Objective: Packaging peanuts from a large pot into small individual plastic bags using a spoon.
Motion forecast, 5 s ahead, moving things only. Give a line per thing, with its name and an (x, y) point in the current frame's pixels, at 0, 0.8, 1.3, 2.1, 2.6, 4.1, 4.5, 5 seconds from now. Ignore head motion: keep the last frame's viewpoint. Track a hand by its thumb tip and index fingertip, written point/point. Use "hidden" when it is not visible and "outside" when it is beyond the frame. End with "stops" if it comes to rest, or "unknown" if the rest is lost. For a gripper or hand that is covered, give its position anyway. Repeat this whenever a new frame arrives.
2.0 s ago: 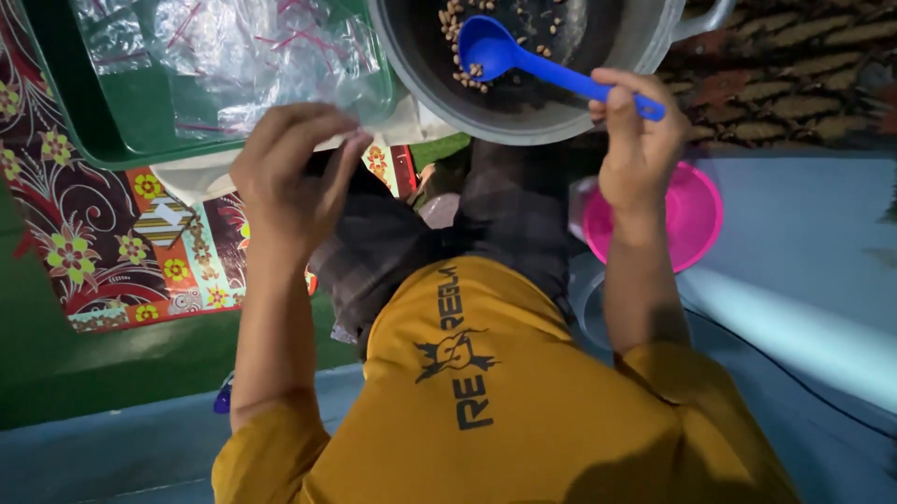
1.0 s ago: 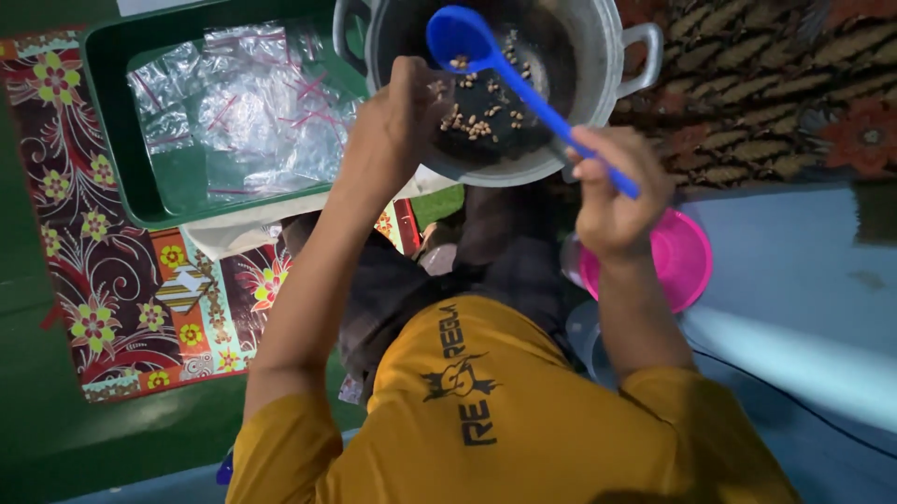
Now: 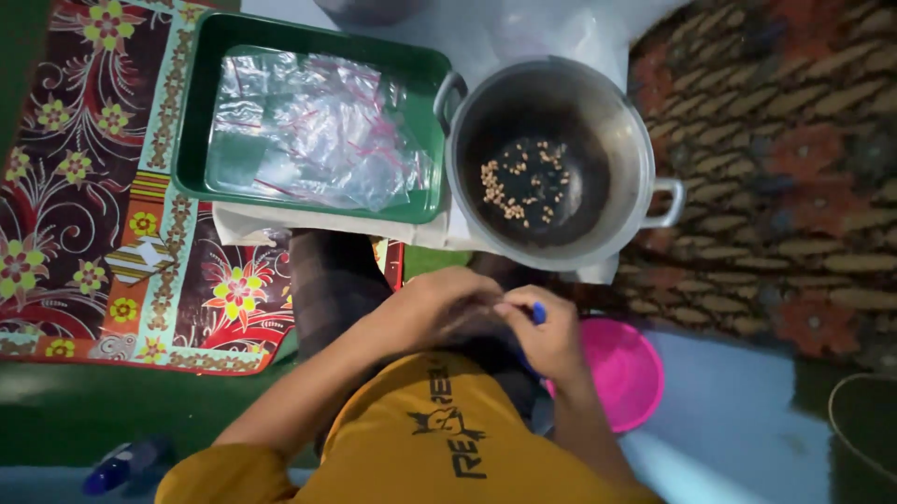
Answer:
blue plastic ladle: (537, 315) (589, 356) (543, 322) (561, 357) (488, 334) (486, 303) (512, 320) (584, 266)
small clear zip bag: (484, 311) (432, 206) (399, 70) hidden hidden hidden hidden hidden
small clear zip bag: hidden hidden hidden (360, 139) (439, 294) (445, 304) (449, 310) (420, 276)
left hand: (489, 316)/(492, 298) (435, 202)/(441, 200) (411, 40)/(398, 32) (353, 159)/(357, 129) (436, 309)/(441, 273) (437, 306)/(435, 303) (443, 326)/(438, 318) (401, 292)/(407, 274)
right hand: (496, 311)/(499, 308) (498, 301)/(510, 305) (498, 289)/(512, 294) (482, 309)/(494, 309) (455, 299)/(457, 292) (453, 309)/(458, 307) (461, 317)/(465, 317) (684, 305)/(643, 279)

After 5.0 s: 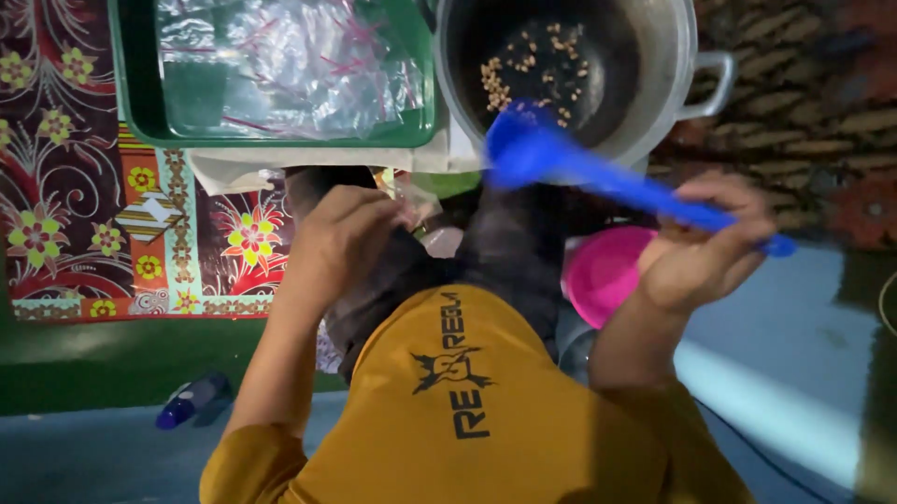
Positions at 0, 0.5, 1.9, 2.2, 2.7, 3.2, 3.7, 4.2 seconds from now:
blue plastic ladle: (610, 179) (546, 81) (586, 85) (653, 93) (567, 233) (504, 242) (513, 223) (508, 224)
small clear zip bag: (415, 206) (420, 211) (515, 63) (509, 65) (492, 241) (457, 252) outside hidden
left hand: (395, 225)/(399, 204) (402, 228)/(405, 211) (501, 68)/(491, 36) (502, 74)/(504, 52) (499, 244)/(504, 215) (452, 246)/(449, 242) outside (349, 77)/(343, 36)
right hand: (736, 221)/(682, 190) (567, 127)/(568, 101) (621, 174)/(629, 145) (719, 251)/(705, 200) (514, 231)/(522, 220) (470, 238)/(467, 239) (482, 236)/(491, 228) (481, 241)/(491, 232)

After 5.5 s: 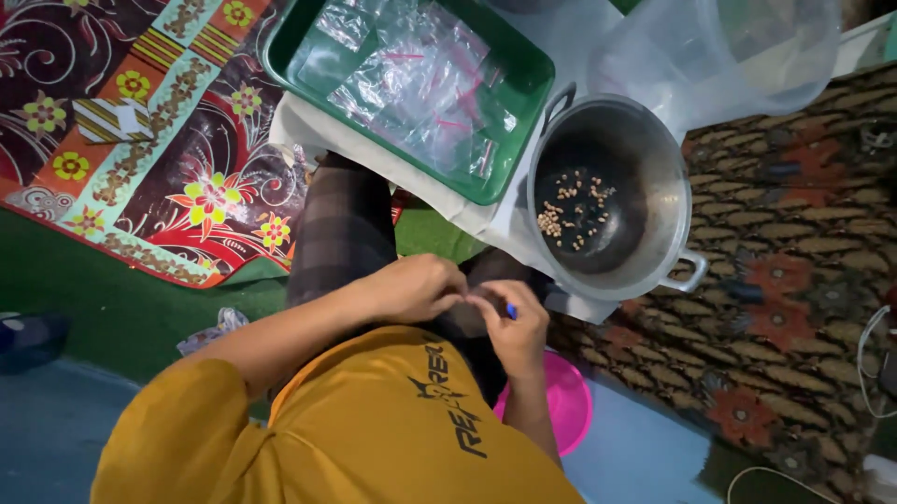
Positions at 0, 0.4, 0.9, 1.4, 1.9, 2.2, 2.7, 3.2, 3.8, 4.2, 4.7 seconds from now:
blue plastic ladle: (510, 312) (496, 339) (481, 300) (497, 312) (641, 273) (632, 250) (610, 257) (607, 256) (599, 264) (602, 266) (618, 251)
small clear zip bag: (469, 308) (471, 273) (462, 292) (461, 302) (452, 284) (452, 286) (456, 291) (459, 289) stops
left hand: (458, 301)/(456, 299) (467, 301)/(463, 296) (446, 292)/(458, 278) (442, 315)/(440, 308) (444, 297)/(441, 297) (448, 295)/(439, 291) (453, 298)/(439, 293) (453, 297)/(441, 291) (449, 296)/(449, 289) stops
right hand: (469, 299)/(482, 294) (473, 293)/(478, 295) (465, 305)/(468, 310) (481, 313)/(476, 320) (705, 327)/(688, 306) (630, 285)/(634, 265) (623, 294)/(618, 277) (621, 291)/(613, 274) (635, 297)/(623, 284) (643, 300)/(630, 288) (630, 281)/(629, 269)

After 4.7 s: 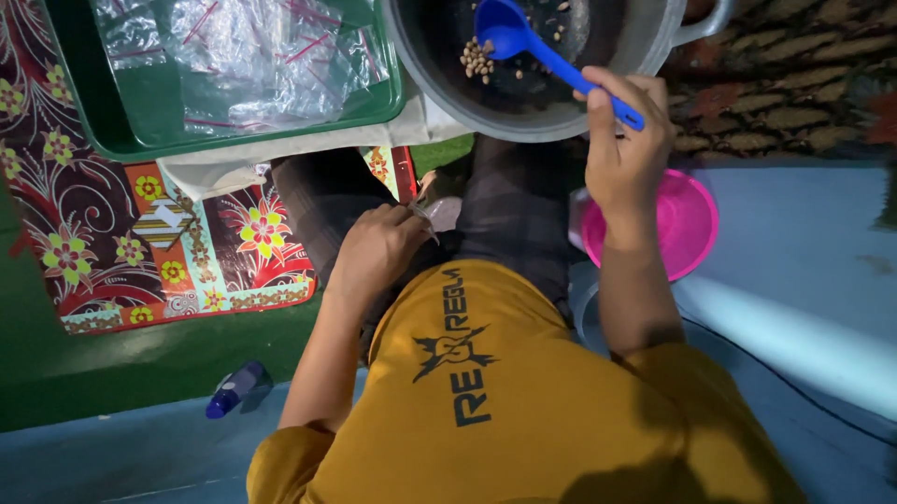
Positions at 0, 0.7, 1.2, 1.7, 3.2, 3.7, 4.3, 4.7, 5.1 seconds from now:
blue plastic ladle: (552, 62) (558, 62) (540, 75) (573, 59) (710, 204) (528, 180) (489, 195) (565, 222) outside
small clear zip bag: (439, 217) (438, 218) (439, 216) (437, 217) (490, 60) (460, 210) (441, 217) (540, 150) hidden
left hand: (422, 233)/(421, 226) (424, 233)/(420, 227) (423, 232)/(418, 225) (420, 233)/(419, 228) (482, 86)/(488, 58) (450, 209)/(454, 187) (432, 207)/(430, 204) (434, 217)/(430, 193) (436, 228)/(435, 204)
right hand: (591, 91)/(585, 72) (593, 103)/(590, 82) (594, 98)/(584, 82) (658, 85)/(637, 68) outside/(846, 249) (480, 191)/(485, 190) (446, 200)/(449, 203) (592, 108)/(609, 119) unknown

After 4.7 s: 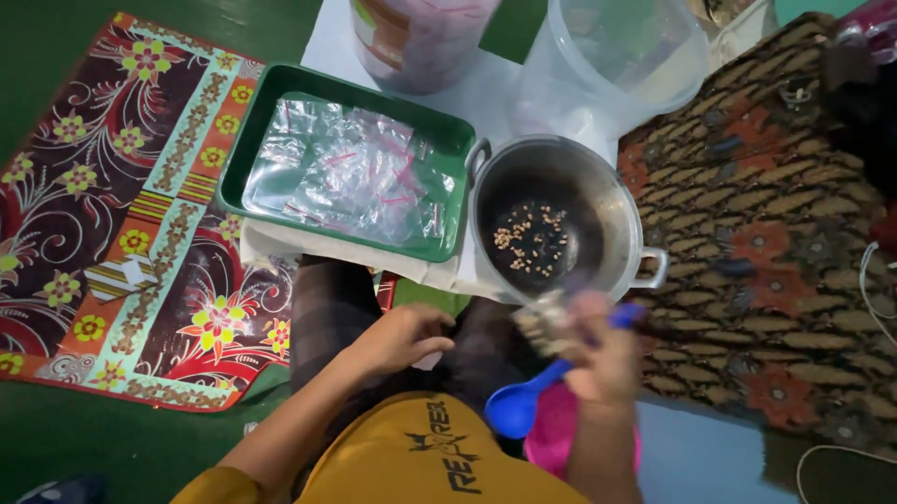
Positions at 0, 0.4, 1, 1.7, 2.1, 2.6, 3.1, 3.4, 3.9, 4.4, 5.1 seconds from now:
blue plastic ladle: (554, 375) (803, 188) (501, 374) (486, 375) (489, 363) (483, 371) (504, 355) (514, 336) (496, 373) (496, 339) (519, 376)
small clear zip bag: hidden hidden hidden (371, 171) (364, 207) (484, 330) (463, 354) (450, 332) (461, 337) stops
left hand: (448, 351)/(448, 334) (438, 364)/(442, 346) (397, 309)/(400, 298) (355, 191)/(353, 191) (354, 219)/(351, 205) (450, 338)/(447, 346) (454, 345)/(454, 341) (441, 324)/(438, 322) (457, 350)/(454, 345) (453, 344)/(451, 339) (438, 347)/(437, 348)
right hand: (583, 308)/(593, 316) (856, 193)/(889, 188) (486, 394)/(465, 371) (469, 393)/(465, 369) (459, 366)/(460, 347) (474, 337)/(478, 323) (472, 345)/(471, 340) (481, 334)/(489, 328) (460, 343)/(463, 335) (466, 341)/(465, 340) (500, 342)/(490, 340)

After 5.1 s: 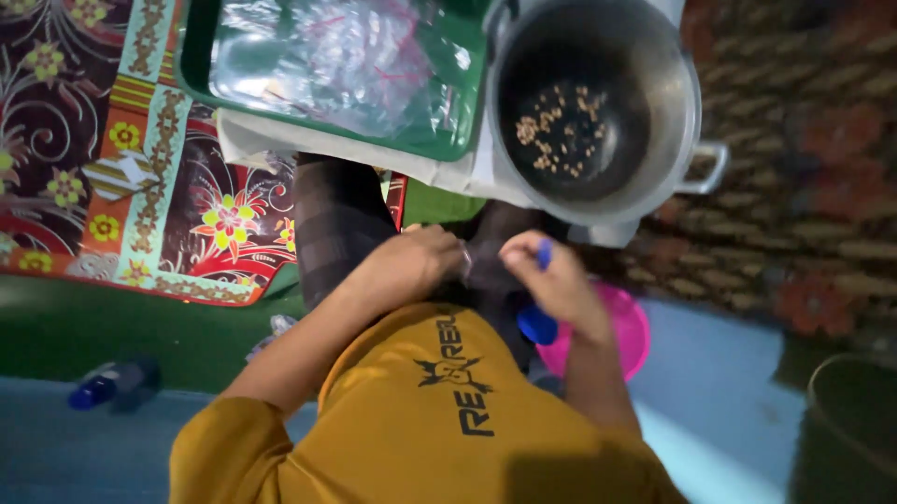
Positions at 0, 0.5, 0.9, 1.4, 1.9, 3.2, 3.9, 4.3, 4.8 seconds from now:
blue plastic ladle: (540, 297) (658, 154) (599, 156) (609, 171) (648, 164) (591, 255) (551, 258) (539, 261) (535, 255)
small clear zip bag: (474, 258) (461, 255) (463, 258) (465, 261) (544, 150) (539, 248) (503, 262) (496, 260) (490, 252)
left hand: (452, 264)/(450, 264) (441, 258)/(447, 250) (440, 258)/(444, 251) (442, 261)/(445, 252) (510, 156)/(521, 141) (545, 248)/(558, 229) (501, 246)/(497, 240) (497, 247)/(496, 246) (489, 250)/(491, 241)
right hand: (521, 261)/(509, 257) (671, 190)/(676, 173) (615, 193)/(617, 174) (655, 210)/(646, 193) (700, 214)/(691, 195) (547, 245)/(553, 238) (517, 246)/(517, 245) (510, 248)/(511, 252) (503, 250)/(505, 243)

